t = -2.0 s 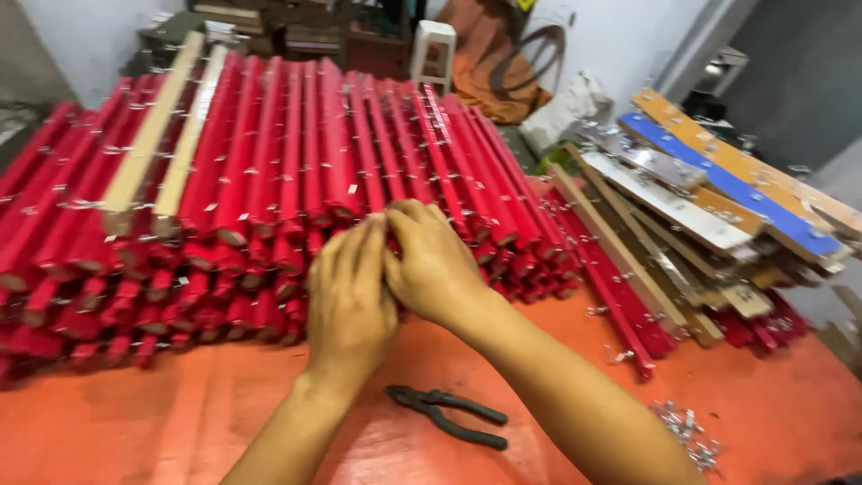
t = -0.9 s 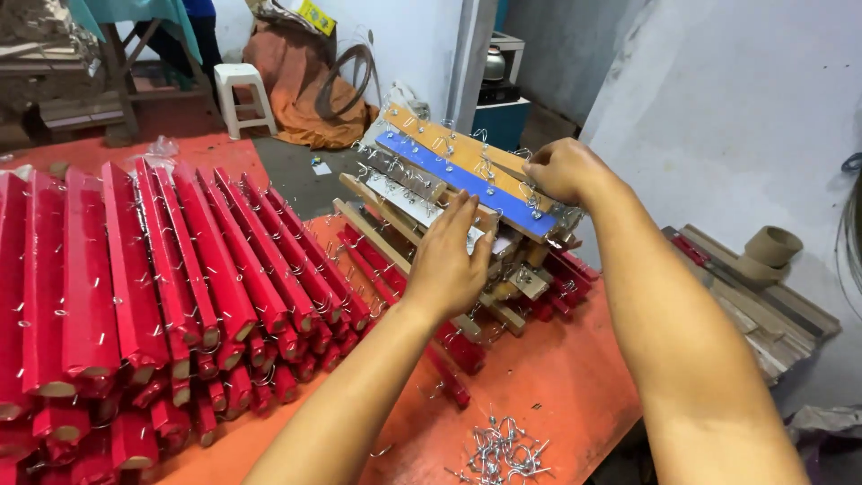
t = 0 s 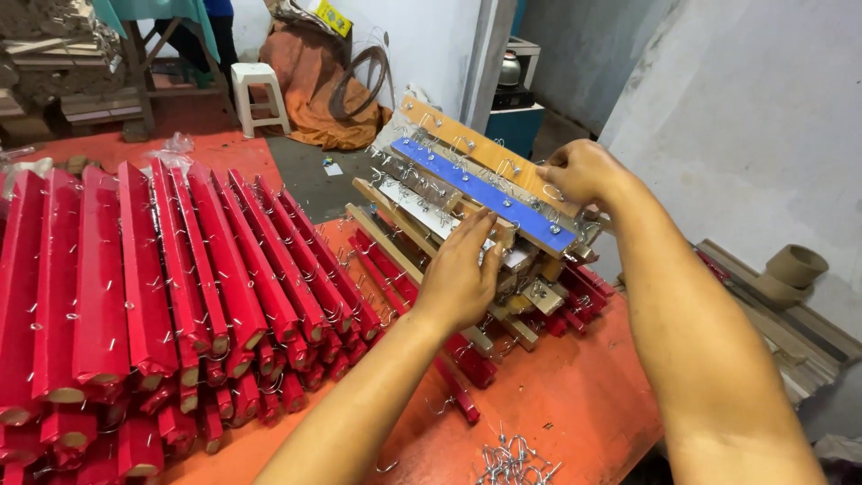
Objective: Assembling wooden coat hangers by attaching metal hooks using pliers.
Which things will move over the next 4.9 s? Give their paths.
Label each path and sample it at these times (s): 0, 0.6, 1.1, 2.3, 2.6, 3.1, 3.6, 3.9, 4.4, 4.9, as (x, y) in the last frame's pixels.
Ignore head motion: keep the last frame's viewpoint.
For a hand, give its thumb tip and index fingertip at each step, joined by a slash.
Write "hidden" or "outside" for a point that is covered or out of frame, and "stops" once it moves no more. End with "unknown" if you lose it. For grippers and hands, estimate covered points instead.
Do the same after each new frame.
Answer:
orange-tan wooden hanger board with metal hooks: (488, 154) (371, 249) outside outside outside outside outside outside outside outside
left hand: (498, 248)/(493, 217) (313, 266)/(333, 248) outside outside outside outside outside outside outside outside
right hand: (540, 174)/(545, 175) (471, 309)/(465, 317) outside outside outside outside outside outside outside outside

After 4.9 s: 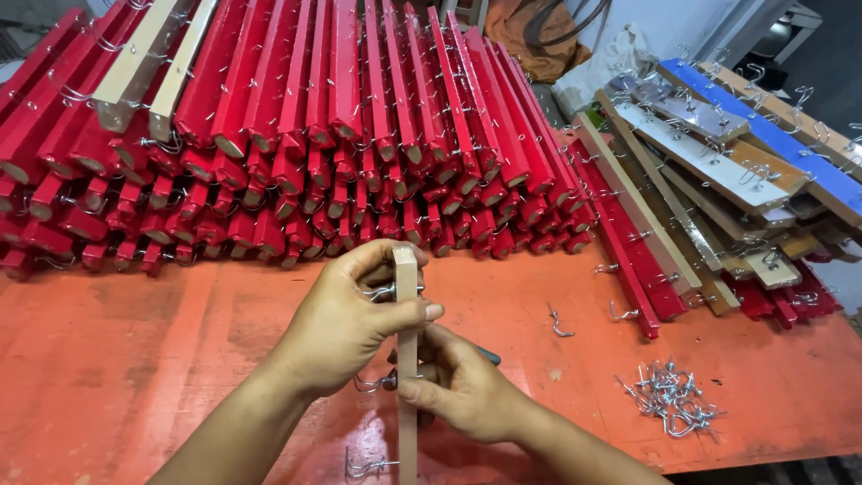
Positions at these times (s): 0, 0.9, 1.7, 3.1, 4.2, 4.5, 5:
orange-tan wooden hanger board with metal hooks: (407, 401) (388, 399) (398, 403) (394, 398) (425, 366) (421, 377) (424, 387)
pliers with dark teal handles: (438, 354) (447, 322) (484, 319) (452, 363) (457, 349) (448, 348) (449, 354)
left hand: (439, 310)/(426, 263) (414, 321)/(398, 273) (427, 324)/(412, 276) (419, 262)/(403, 236) (420, 347)/(425, 299) (384, 326)/(422, 311) (387, 346)/(422, 321)
right hand: (399, 383)/(391, 344) (457, 345)/(464, 335) (510, 327)/(486, 337) (454, 355)/(411, 353) (415, 405)/(417, 364) (412, 410)/(402, 366) (421, 419)/(413, 379)

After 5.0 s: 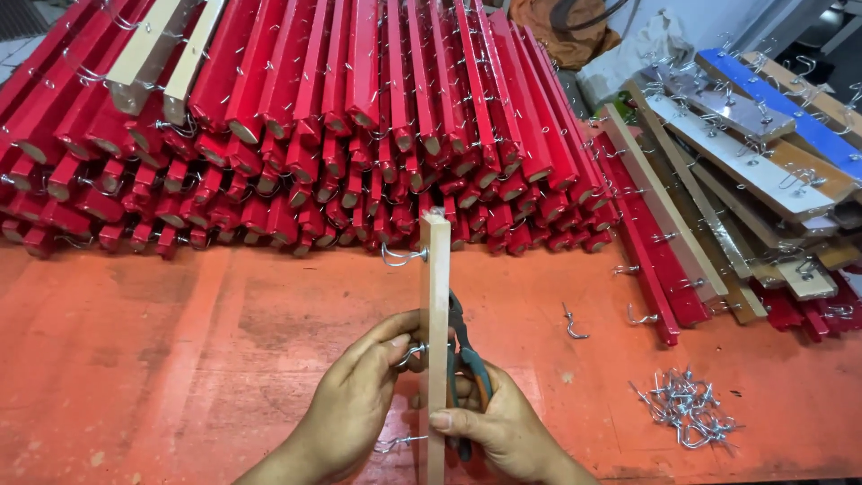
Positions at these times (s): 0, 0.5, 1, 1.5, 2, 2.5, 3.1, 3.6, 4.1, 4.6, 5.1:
orange-tan wooden hanger board with metal hooks: (435, 384) (433, 391) (436, 395) (426, 397) (405, 389) (412, 389) (395, 375) (406, 362) (443, 319) (445, 291) (434, 294)
pliers with dark teal handles: (463, 358) (460, 370) (460, 374) (456, 379) (494, 371) (495, 370) (468, 379) (455, 387) (477, 343) (482, 319) (482, 316)
left hand: (398, 342)/(435, 318) (460, 384)/(453, 330) (450, 400)/(450, 327) (454, 383)/(442, 345) (436, 380)/(415, 348) (442, 381)/(418, 352) (421, 362)/(408, 323) (437, 319)/(424, 295) (440, 244)/(413, 183) (459, 364)/(450, 286) (450, 365)/(456, 305)
right hand: (431, 417)/(424, 374) (426, 425)/(424, 396) (431, 433)/(414, 379) (423, 440)/(423, 412) (504, 384)/(490, 395) (505, 381)/(515, 402) (470, 353)/(494, 420) (464, 393)/(427, 398) (443, 400)/(438, 362) (446, 378)/(441, 335) (440, 385)/(443, 325)

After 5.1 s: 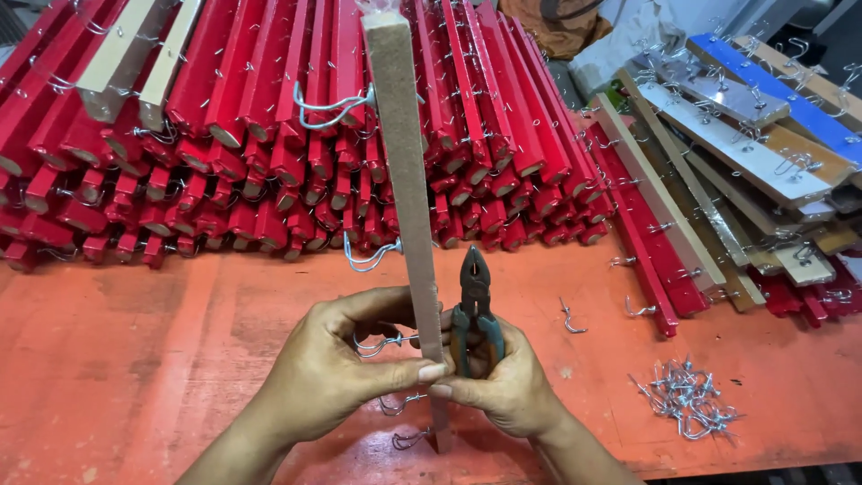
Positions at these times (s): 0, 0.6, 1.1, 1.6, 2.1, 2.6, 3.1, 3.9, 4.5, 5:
orange-tan wooden hanger board with metal hooks: (424, 296) (427, 305) (437, 316) (424, 318) (417, 322) (414, 318) (435, 313) (385, 308) (384, 302) (391, 306)
pliers with dark teal handles: (475, 317) (476, 317) (478, 327) (472, 330) (468, 336) (467, 334) (472, 325) (440, 353) (433, 357) (444, 362)
left hand: (442, 370)/(446, 307) (452, 379)/(442, 311) (468, 376)/(460, 334) (456, 378)/(441, 330) (448, 386)/(430, 349) (448, 383)/(428, 341) (437, 414)/(449, 318) (389, 343)/(378, 295) (390, 335)/(380, 292) (406, 335)/(389, 292)
right hand: (434, 388)/(437, 327) (434, 396)/(439, 328) (441, 407)/(441, 340) (436, 405)/(441, 347) (433, 411)/(436, 352) (428, 409)/(435, 349) (436, 408)/(437, 345) (435, 367)/(433, 342) (422, 370)/(436, 314) (434, 328)/(438, 335)

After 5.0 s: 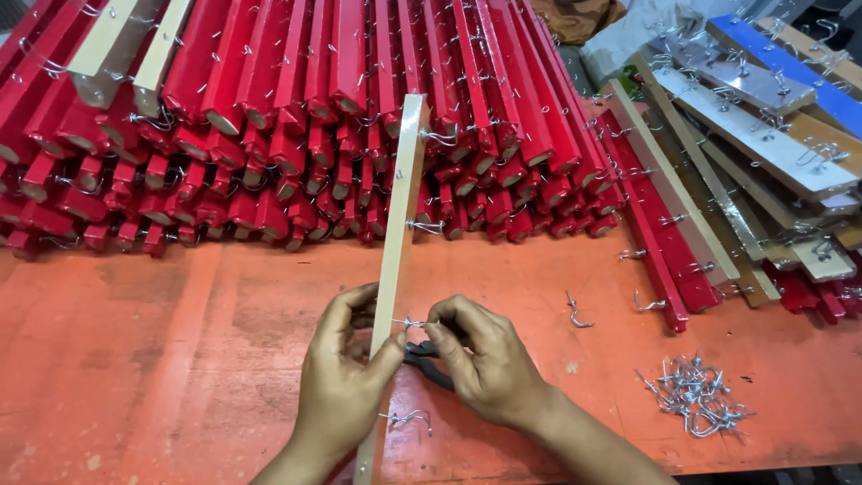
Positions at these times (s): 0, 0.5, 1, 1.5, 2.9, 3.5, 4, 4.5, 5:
orange-tan wooden hanger board with metal hooks: (388, 303) (391, 309) (404, 319) (413, 317) (418, 310) (420, 311) (422, 323) (432, 324) (430, 337)
left hand: (402, 333)/(386, 289) (401, 372)/(389, 280) (405, 376)/(411, 272) (412, 371)/(424, 273) (418, 362)/(432, 270) (425, 359)/(435, 285) (435, 365)/(432, 298) (442, 370)/(436, 294) (432, 388)/(449, 321)
right hand: (431, 327)/(435, 333) (431, 337)/(430, 343) (442, 348)/(451, 387) (442, 352)/(452, 373) (448, 353)/(461, 334) (450, 369)/(444, 338) (429, 380)/(450, 356) (472, 370)/(456, 345) (471, 369)/(470, 316)

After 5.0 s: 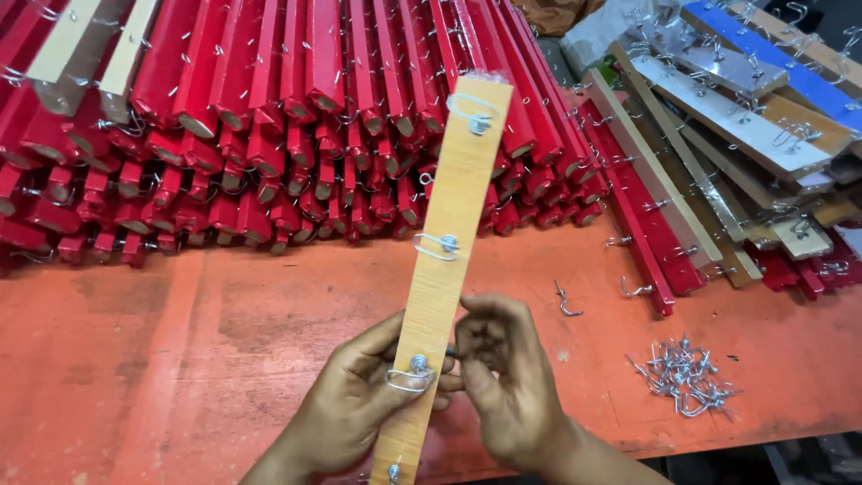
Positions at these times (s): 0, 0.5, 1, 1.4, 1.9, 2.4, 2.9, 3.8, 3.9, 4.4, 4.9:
orange-tan wooden hanger board with metal hooks: (426, 330) (419, 369) (384, 349) (385, 342) (382, 340) (344, 345) (356, 336) (350, 303) (351, 298) (364, 297) (368, 292)
pliers with dark teal handles: (450, 357) (450, 357) (450, 357) (450, 357) (450, 357) (450, 357) (450, 357) (435, 319) (456, 315) (448, 329) (447, 325)
left hand: (429, 381)/(444, 314) (412, 433)/(447, 346) (364, 395)/(406, 311) (385, 403)/(391, 322) (411, 406)/(406, 320) (418, 432)/(391, 334) (414, 399)/(388, 347) (400, 356)/(375, 316) (399, 359)/(373, 316) (406, 354)/(381, 317) (406, 352)/(386, 302)
right hand: (468, 361)/(466, 308) (421, 408)/(402, 356) outside/(435, 330) (380, 470)/(384, 400) (391, 463)/(369, 406) (391, 454)/(386, 375) (389, 453)/(372, 388) (442, 326)/(431, 324) (474, 290)/(443, 318) (477, 369)/(444, 338) (472, 357)/(464, 352)

